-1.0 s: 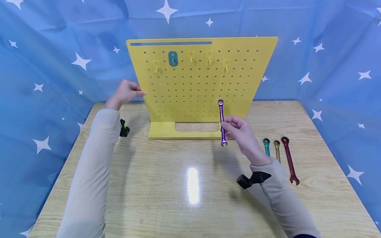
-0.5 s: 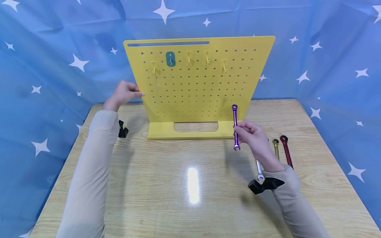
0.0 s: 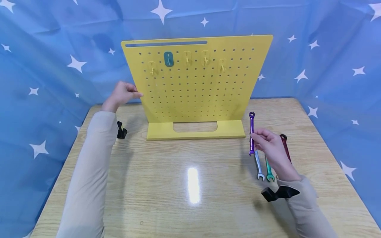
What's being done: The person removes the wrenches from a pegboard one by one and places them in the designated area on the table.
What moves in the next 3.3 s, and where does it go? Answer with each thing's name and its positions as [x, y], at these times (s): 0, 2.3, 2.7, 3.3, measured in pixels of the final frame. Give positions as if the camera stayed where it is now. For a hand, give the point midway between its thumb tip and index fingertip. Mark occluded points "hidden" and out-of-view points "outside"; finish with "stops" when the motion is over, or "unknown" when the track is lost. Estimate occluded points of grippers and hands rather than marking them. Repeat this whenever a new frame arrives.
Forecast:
purple wrench: [252, 134] [300, 157] [298, 156] hidden
right hand: [256, 134] [304, 157] [302, 158] unknown

